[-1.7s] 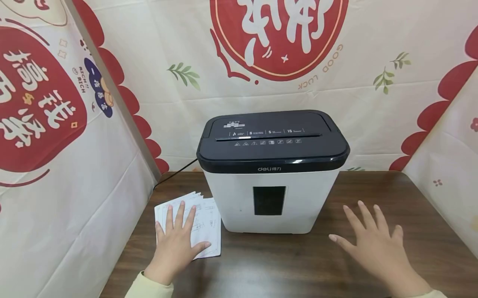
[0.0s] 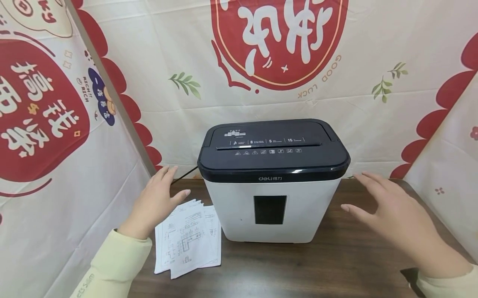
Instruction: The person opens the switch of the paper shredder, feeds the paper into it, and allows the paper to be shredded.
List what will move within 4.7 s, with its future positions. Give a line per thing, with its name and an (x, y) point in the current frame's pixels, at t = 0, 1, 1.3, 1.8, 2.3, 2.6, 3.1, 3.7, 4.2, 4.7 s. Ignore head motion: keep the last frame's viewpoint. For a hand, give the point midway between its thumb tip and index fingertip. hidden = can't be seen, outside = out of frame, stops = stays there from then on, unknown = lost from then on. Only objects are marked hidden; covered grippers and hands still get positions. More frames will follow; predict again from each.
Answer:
left hand: (189, 180) (198, 140) (204, 134) (217, 131) (226, 127) (230, 127) (236, 133) (236, 135) stops
right hand: (357, 192) (352, 172) (347, 169) (336, 169) (333, 168) stops

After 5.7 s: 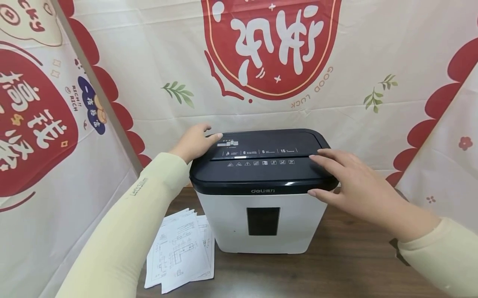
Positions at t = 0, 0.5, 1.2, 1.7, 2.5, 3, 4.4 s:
left hand: (223, 130) (207, 135) (187, 155) (174, 174) (168, 203) (164, 221) (169, 246)
right hand: (318, 176) (322, 179) (324, 188) (320, 202) (301, 221) (283, 228) (246, 249)

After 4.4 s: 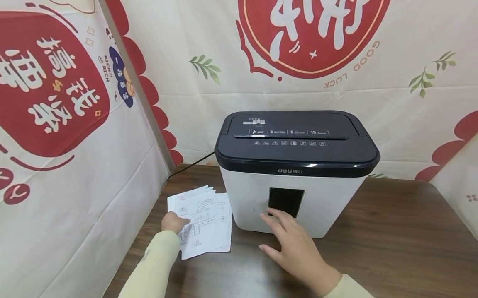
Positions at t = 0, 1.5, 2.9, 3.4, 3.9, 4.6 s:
right hand: (268, 231) (270, 234) (274, 234) (276, 235) (279, 234) (279, 231)

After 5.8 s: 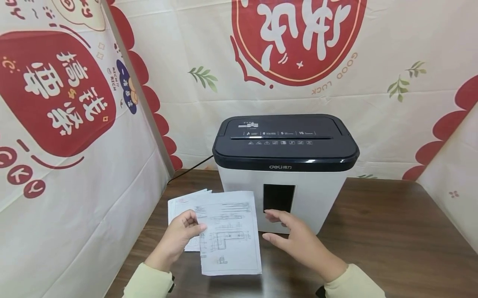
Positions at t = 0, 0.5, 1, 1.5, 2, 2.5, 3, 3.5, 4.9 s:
printed paper sheet with L-shaped drawing: (229, 233) (242, 229) (258, 226) (266, 223) (273, 210) (281, 192) (288, 162) (290, 126) (288, 84)
left hand: (211, 225) (227, 221) (239, 217) (246, 215) (250, 202) (256, 184) (259, 158) (261, 123) (264, 84)
right hand: (272, 224) (276, 225) (288, 223) (297, 218) (304, 205) (315, 186) (325, 157) (327, 123) (320, 82)

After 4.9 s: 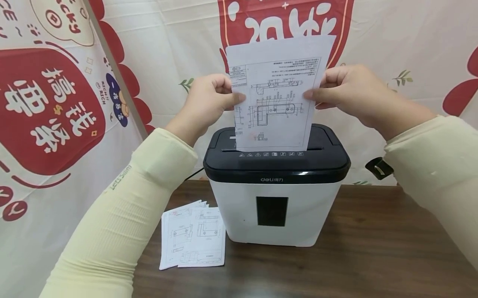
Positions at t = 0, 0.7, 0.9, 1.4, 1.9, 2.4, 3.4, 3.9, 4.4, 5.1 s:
printed paper sheet with L-shaped drawing: (275, 96) (270, 100) (270, 103) (267, 107) (267, 112) (266, 118) (268, 132) (267, 141) (267, 147) hidden
left hand: (251, 96) (251, 99) (249, 101) (246, 110) (247, 119) (249, 126) (249, 133) (251, 139) (250, 143) (244, 136)
right hand: (307, 94) (300, 95) (298, 98) (294, 105) (293, 112) (293, 120) (297, 128) (300, 138) (299, 142) (293, 138)

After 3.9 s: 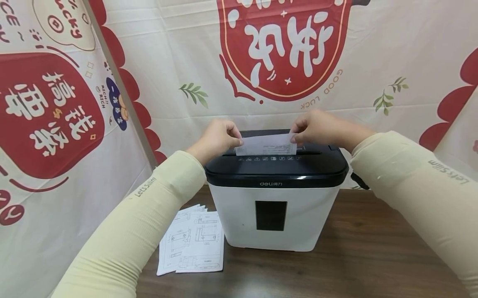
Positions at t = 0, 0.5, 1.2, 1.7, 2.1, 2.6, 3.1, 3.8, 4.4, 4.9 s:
left hand: (250, 143) (249, 147) (243, 140) (227, 133) (213, 138) (200, 148) (193, 165) (189, 189) (187, 211) (186, 220)
right hand: (298, 142) (297, 146) (292, 142) (286, 141) (280, 149) (276, 164) (268, 179) (258, 207) (253, 225) (248, 234)

